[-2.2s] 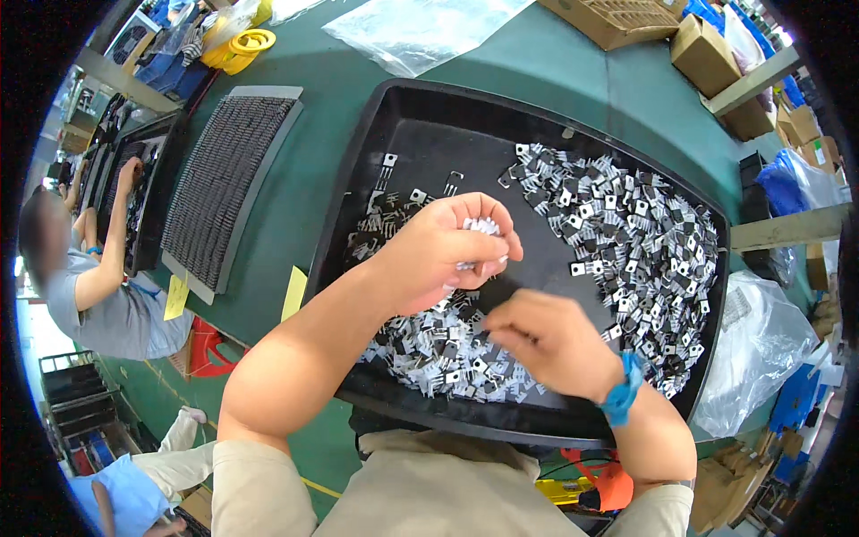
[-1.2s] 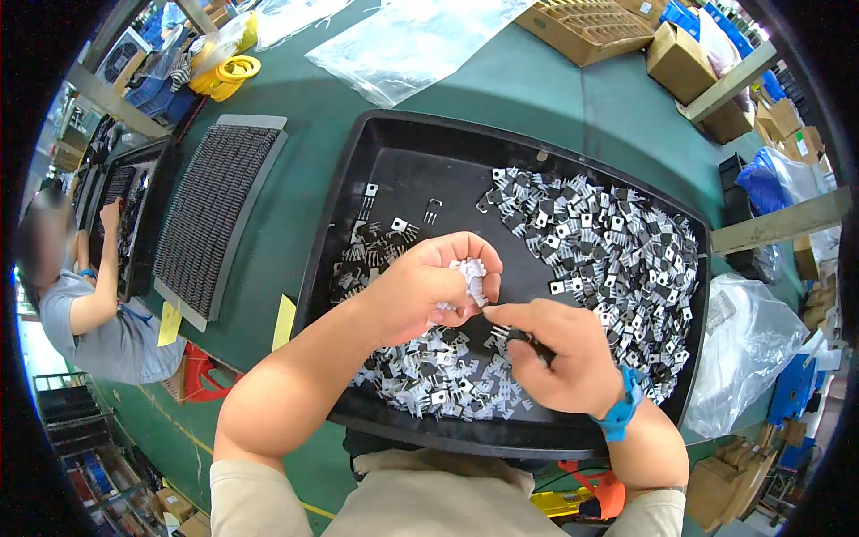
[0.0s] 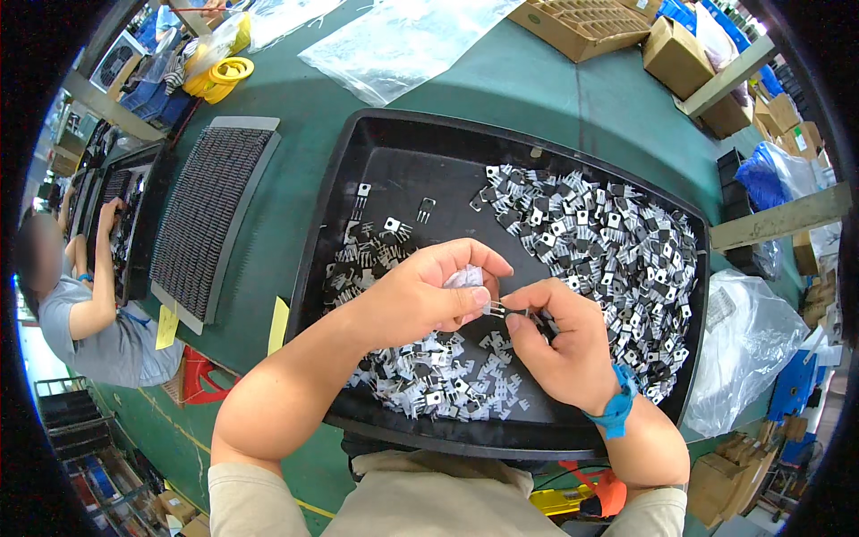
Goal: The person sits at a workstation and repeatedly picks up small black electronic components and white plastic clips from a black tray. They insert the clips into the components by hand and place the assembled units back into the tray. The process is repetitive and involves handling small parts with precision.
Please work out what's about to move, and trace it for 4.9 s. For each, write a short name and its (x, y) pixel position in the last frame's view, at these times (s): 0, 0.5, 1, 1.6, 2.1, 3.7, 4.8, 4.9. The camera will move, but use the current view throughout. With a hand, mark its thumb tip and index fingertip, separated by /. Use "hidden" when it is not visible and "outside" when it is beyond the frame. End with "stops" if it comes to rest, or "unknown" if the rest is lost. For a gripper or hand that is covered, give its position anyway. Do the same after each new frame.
bunch of white plastic clips: (464, 278) (460, 271) (454, 277) (451, 280) (448, 281) (415, 330) (420, 386) (414, 387)
black three-pin component: hidden hidden hidden hidden hidden (462, 320) (477, 369) (465, 371)
left hand: (491, 298)/(504, 275) (487, 280)/(498, 272) (488, 289)/(487, 291) (488, 300)/(484, 302) (486, 303)/(477, 306) (409, 293)/(430, 291) (436, 359)/(456, 337) (430, 351)/(448, 328)
right hand: (515, 319)/(513, 305) (516, 312)/(514, 297) (521, 310)/(522, 293) (516, 314)/(515, 297) (504, 317)/(507, 286) (459, 346)/(465, 310) (488, 366)/(474, 348) (482, 377)/(462, 359)

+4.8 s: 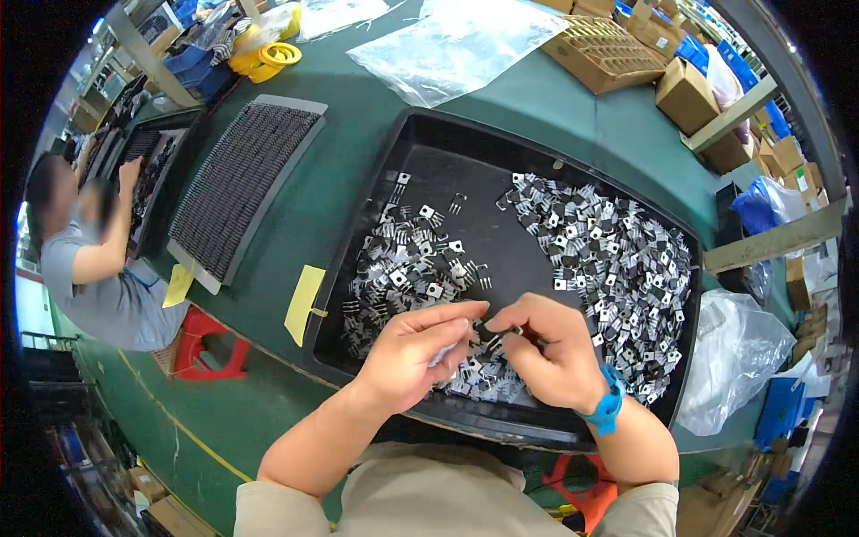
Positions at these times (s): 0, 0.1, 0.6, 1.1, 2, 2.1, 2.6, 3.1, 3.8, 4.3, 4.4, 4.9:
bunch of white plastic clips: (442, 354) (436, 355) (441, 353) (437, 352) (438, 364) (437, 362) (432, 352) (428, 342) (422, 344) (434, 366) stops
left hand: (461, 328)/(479, 311) (457, 319)/(473, 302) (454, 312)/(461, 327) (449, 314)/(458, 325) (461, 334)/(470, 337) (464, 335)/(472, 338) (474, 337)/(472, 342) (438, 314)/(460, 306) (434, 312)/(456, 307) (451, 336)/(470, 308) stops
right hand: (509, 334)/(499, 316) (503, 346)/(486, 326) (502, 348)/(483, 322) (496, 347)/(488, 324) (490, 346)/(492, 327) (489, 346)/(490, 325) (491, 344)/(483, 328) (499, 325)/(507, 322) (472, 363)/(480, 348) (487, 344)/(480, 337) (487, 346)/(478, 338) (482, 350)/(476, 342)

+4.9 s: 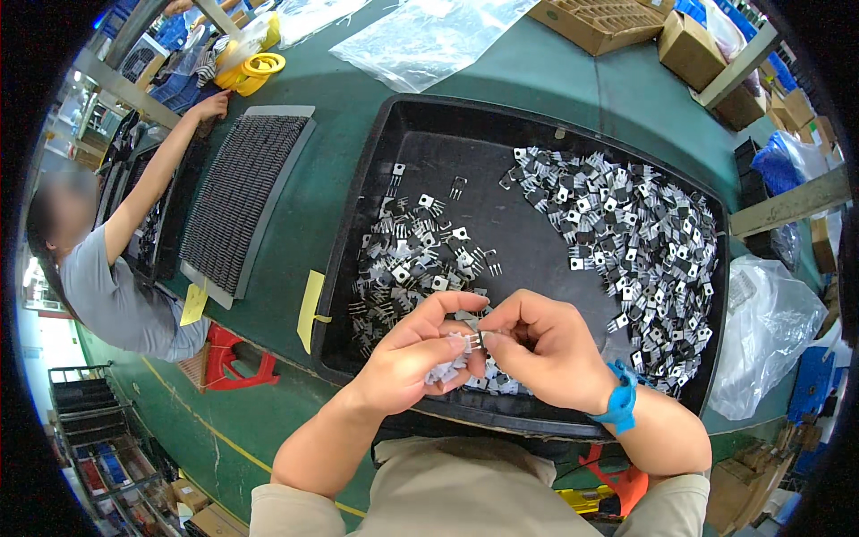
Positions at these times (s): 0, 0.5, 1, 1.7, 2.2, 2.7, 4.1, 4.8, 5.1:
bunch of white plastic clips: (446, 368) (441, 367) (447, 372) (444, 369) (430, 348) (429, 348) (440, 349) (440, 353) (442, 359)
left hand: (460, 337)/(481, 301) (457, 334)/(463, 332) (468, 340)/(467, 341) (460, 339)/(465, 342) (437, 313)/(454, 302) (440, 312)/(455, 308) (451, 312)/(469, 321) (454, 320)/(463, 324) (459, 324)/(467, 328)
right hand: (491, 345)/(484, 337) (496, 341)/(491, 328) (496, 334)/(490, 323) (495, 338)/(485, 332) (491, 361)/(495, 343) (497, 362)/(502, 350) (500, 342)/(486, 298) (506, 334)/(498, 310) (502, 342)/(491, 320)

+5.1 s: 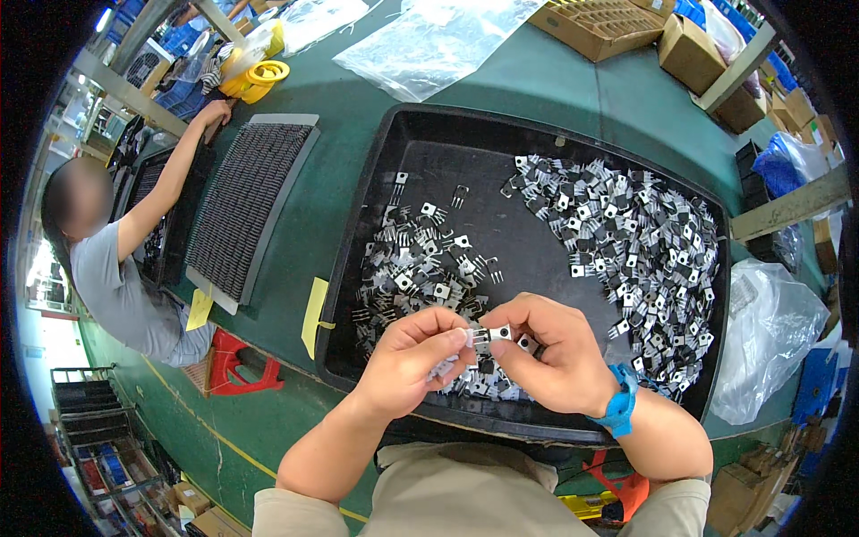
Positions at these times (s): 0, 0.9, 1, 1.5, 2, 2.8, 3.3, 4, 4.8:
bunch of white plastic clips: (443, 365) (436, 356) (436, 355) (432, 349) (433, 348) (440, 357) (447, 365) (441, 375) (442, 361)
left hand: (459, 331)/(468, 335) (469, 344)/(470, 345) (471, 344)/(473, 344) (437, 309)/(453, 302) (435, 308)/(457, 311) (449, 324)/(465, 327) (462, 330)/(472, 336) (465, 338)/(469, 341) (451, 332)/(467, 322)
right hand: (501, 349)/(491, 327) (485, 353)/(479, 331) (486, 348)/(481, 328) (501, 349)/(508, 337) (492, 379)/(498, 363) (498, 350)/(494, 327) (494, 345)/(494, 324) (494, 347)/(488, 329) (500, 356)/(504, 346)

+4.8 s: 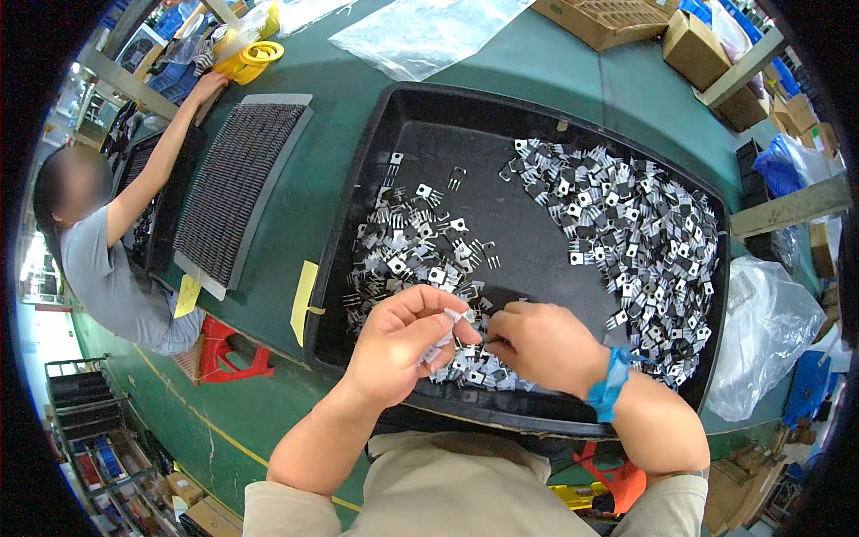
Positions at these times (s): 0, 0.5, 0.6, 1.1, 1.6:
black three-pin component: hidden (506, 305) (510, 307) (496, 320) (489, 327)
left hand: (447, 318)/(463, 309) (457, 323)/(464, 309) (463, 328)/(468, 316) (467, 331)/(470, 323) (467, 333)/(472, 325)
right hand: (496, 344)/(500, 334) (504, 317)/(508, 302) (507, 319)/(510, 295) (500, 328)/(500, 305) (498, 331)/(498, 317)

